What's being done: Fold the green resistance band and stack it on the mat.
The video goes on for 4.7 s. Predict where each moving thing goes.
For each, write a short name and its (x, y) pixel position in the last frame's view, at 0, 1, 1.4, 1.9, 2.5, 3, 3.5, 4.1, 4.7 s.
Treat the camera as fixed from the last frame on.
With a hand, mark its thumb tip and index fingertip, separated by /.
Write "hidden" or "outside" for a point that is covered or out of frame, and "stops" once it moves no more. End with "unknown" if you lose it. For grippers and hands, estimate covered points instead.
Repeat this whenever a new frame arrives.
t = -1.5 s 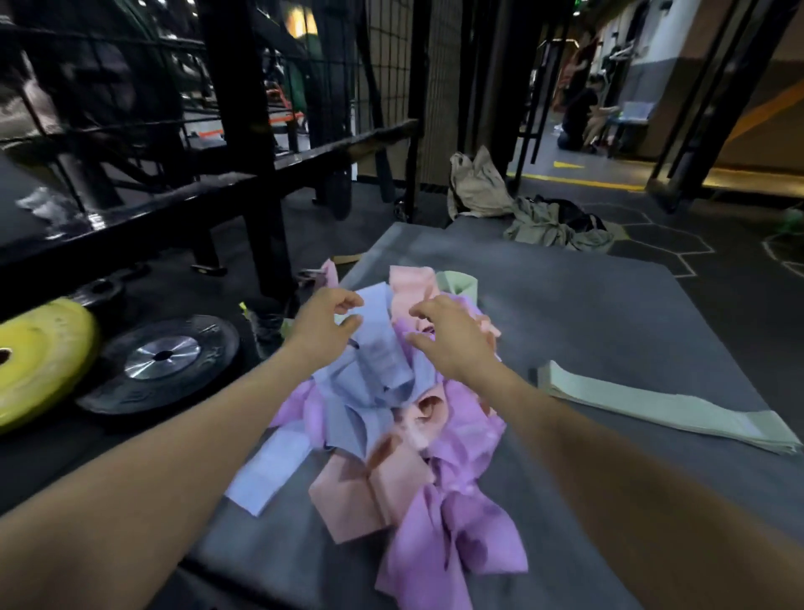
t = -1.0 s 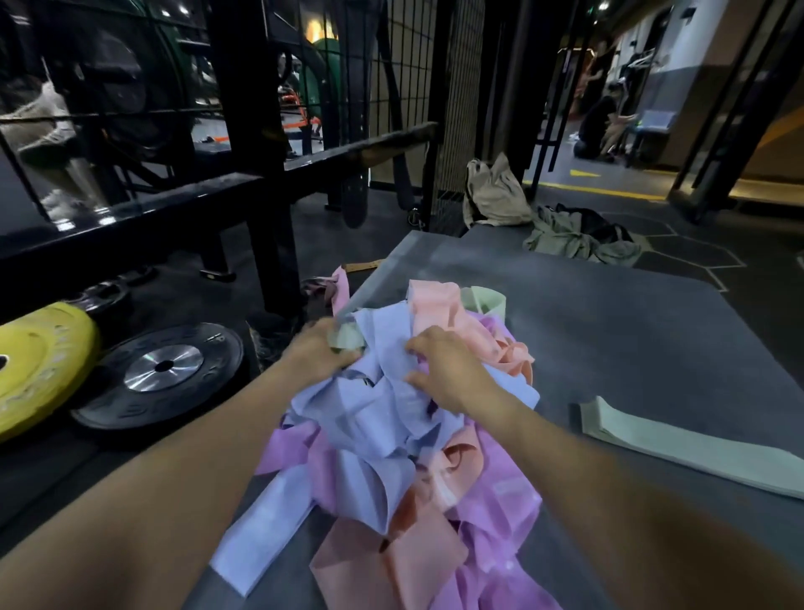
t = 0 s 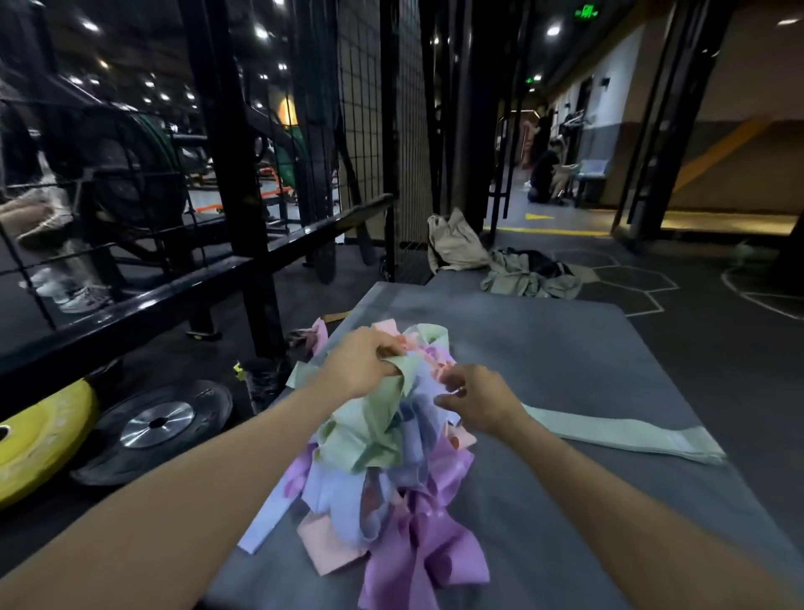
green resistance band: (383, 402) (627, 470) (611, 529) (575, 538) (596, 529) (642, 546) (574, 513) (557, 451) (587, 508)
green resistance band: (345, 440) (367, 428) stops
left hand: (397, 368)/(403, 353) (560, 412)/(537, 401) (550, 448)/(541, 451) (520, 444)/(509, 450) (600, 463)/(601, 451) (640, 474)/(633, 471) (556, 422)/(546, 448) (469, 409)/(474, 431) (479, 429)/(482, 445)
right hand: (436, 396)/(440, 380) (589, 406)/(591, 402) (617, 465)/(611, 459) (599, 497)/(594, 492) (615, 464)/(619, 476) (639, 468)/(626, 480) (558, 502)/(554, 478) (623, 468)/(659, 474) (711, 555)/(722, 565)

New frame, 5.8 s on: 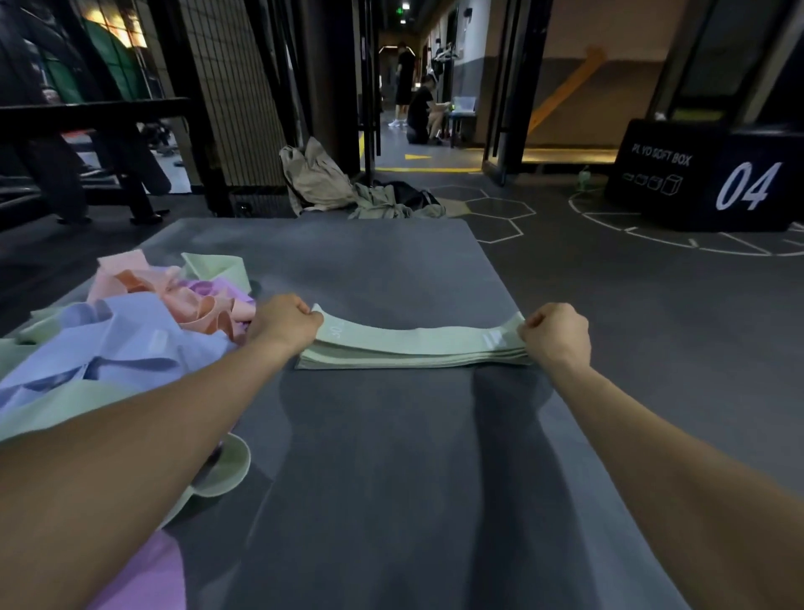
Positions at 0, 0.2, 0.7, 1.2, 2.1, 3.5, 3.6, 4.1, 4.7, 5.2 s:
green resistance band: (417, 341) (414, 344) (415, 360) stops
green resistance band: (63, 405) (63, 405) (63, 405) (63, 405) (63, 405) (247, 339) (261, 338) (430, 430) (346, 456) (297, 399)
left hand: (313, 312)/(309, 324) (314, 325)/(310, 330) (343, 327)/(322, 289) (338, 368)/(343, 332) (430, 361)/(428, 312) (135, 382)/(149, 347) (169, 356)/(182, 316) (385, 266)/(342, 286) (279, 294)/(251, 309) (120, 337)/(108, 340)
right hand: (527, 324)/(527, 326) (525, 327)/(526, 328) (463, 334)/(465, 295) (442, 366)/(439, 320) (469, 363)/(466, 311) (225, 308)/(215, 303) (261, 290)/(254, 285) (453, 244)/(426, 222) (321, 447)/(314, 422) (429, 450)/(458, 458)

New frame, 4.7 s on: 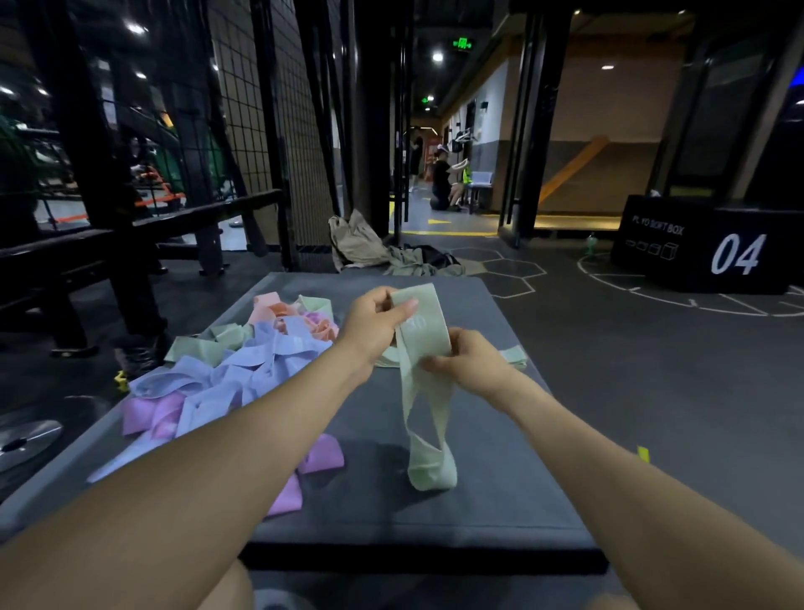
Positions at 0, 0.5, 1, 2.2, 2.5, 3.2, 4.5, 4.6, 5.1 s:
green resistance band: (427, 377) (392, 369) (397, 383) (431, 378) (449, 348) (452, 364) (474, 362) stops
green resistance band: (207, 345) (207, 345) (207, 345) (207, 345) (207, 345) (207, 345) (207, 345) (207, 345) (228, 340)
left hand: (413, 303)/(409, 306) (318, 328)/(318, 328) (316, 341)/(317, 338) (342, 345)/(350, 334) (371, 325)/(374, 326) (381, 341)/(379, 338) (347, 342)/(349, 323) (314, 338)/(319, 323) (207, 340)/(206, 324)
right hand: (424, 362)/(421, 352) (461, 398)/(476, 404) (471, 392)/(483, 408) (521, 383)/(520, 369) (530, 344)/(530, 337) (527, 348)/(525, 342) (386, 350)/(390, 323) (359, 348)/(363, 325) (256, 335)/(258, 312)

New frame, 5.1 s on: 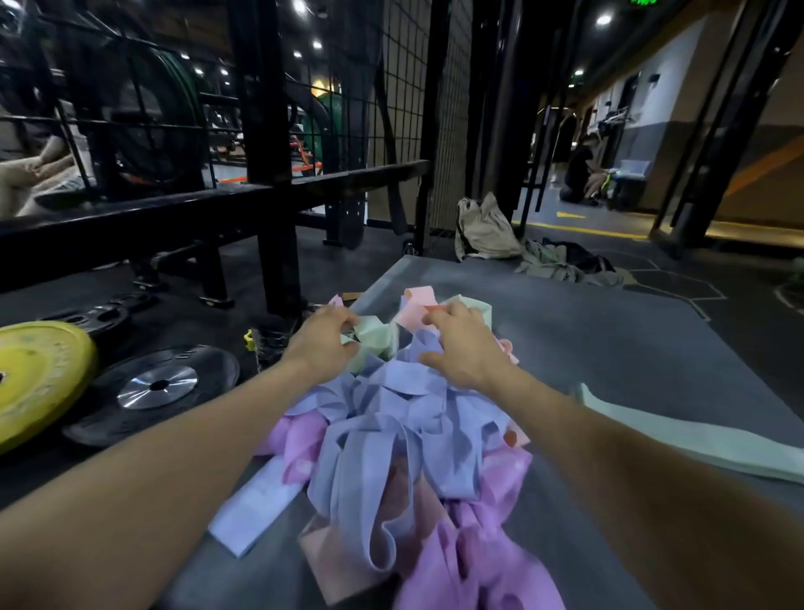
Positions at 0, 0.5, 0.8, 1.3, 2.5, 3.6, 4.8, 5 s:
green resistance band: (371, 340) (365, 334) (394, 302) (530, 325) (705, 536) (659, 522) (546, 583) (564, 591)
left hand: (355, 342)/(354, 320) (356, 347)/(360, 340) (391, 280)/(395, 269) (636, 208)/(652, 193) (612, 419)/(613, 465) (556, 375)/(577, 394) (396, 434)/(399, 468) (421, 420)/(424, 445)
right hand: (419, 351)/(423, 317) (430, 362)/(432, 331) (429, 338)/(436, 309) (582, 306)/(566, 288) outside (675, 590)/(671, 535) outside outside

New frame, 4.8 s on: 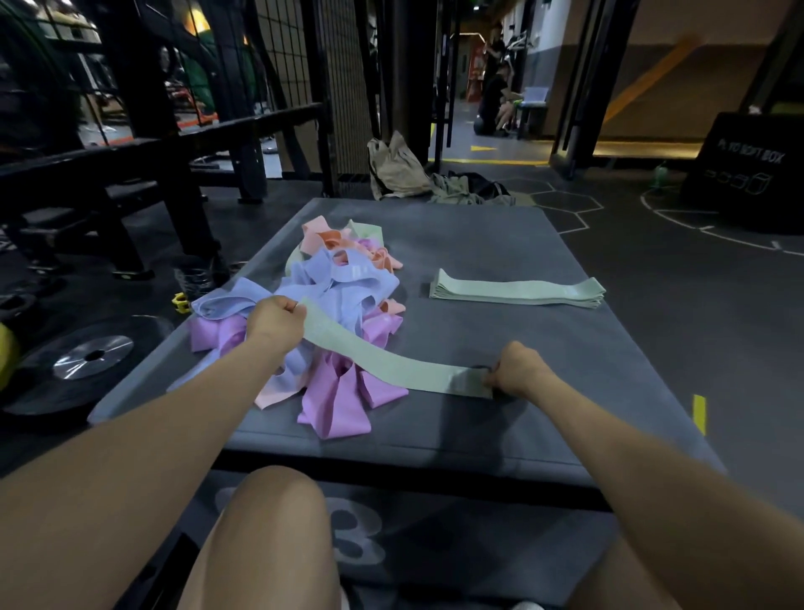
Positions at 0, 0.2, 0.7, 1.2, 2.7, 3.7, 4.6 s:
green resistance band: (392, 366) (399, 364) (503, 271) (527, 277) (510, 275) stops
green resistance band: (366, 231) (366, 231) (366, 231) (366, 231) (366, 231) (353, 229) (343, 213)
left hand: (294, 307)/(296, 323) (307, 292)/(311, 307) (409, 241)/(407, 244) (444, 258)/(439, 261) (453, 301)/(451, 274) (330, 235)/(323, 225) (336, 228)/(331, 204)
right hand: (486, 380)/(499, 377) (495, 368)/(499, 377) (592, 266)/(589, 269) (601, 270)/(601, 271) (497, 304)/(497, 277) (356, 229)/(363, 222) (348, 207)/(353, 219)

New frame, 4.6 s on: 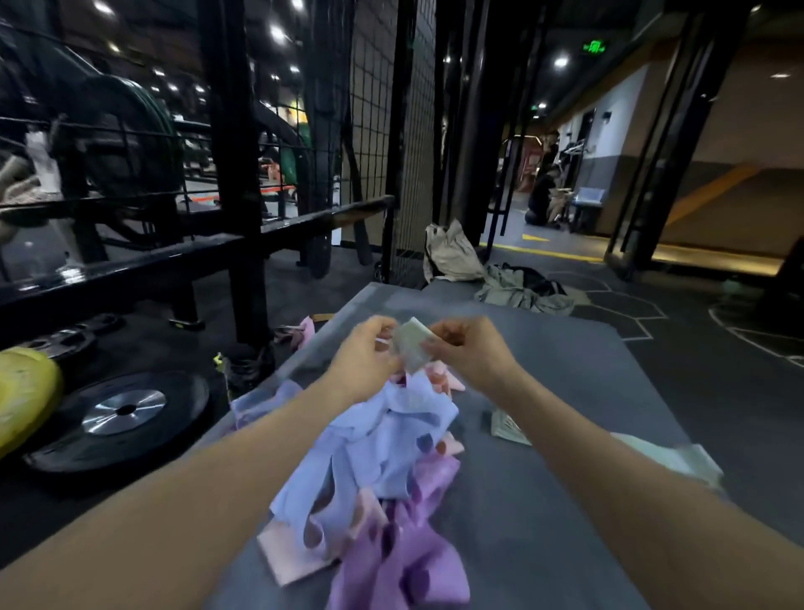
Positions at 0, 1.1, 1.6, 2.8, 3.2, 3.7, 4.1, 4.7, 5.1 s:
green resistance band: (413, 342) (661, 482) (610, 525) (609, 435) (610, 438) (602, 437) stops
left hand: (402, 357)/(400, 328) (565, 523)/(555, 510) (471, 496)/(463, 495) (515, 399)/(503, 392) (518, 410)/(506, 400) (524, 443)/(521, 393) (515, 444)/(519, 411) (545, 449)/(545, 414) (501, 394)/(505, 370)
right hand: (422, 342)/(425, 354) (776, 403)/(775, 404) (739, 525)/(730, 502) (718, 455)/(710, 443) (722, 462)/(710, 452) (619, 472)/(613, 422) (619, 472)/(610, 426) (597, 464)/(588, 423) (522, 410)/(521, 379)

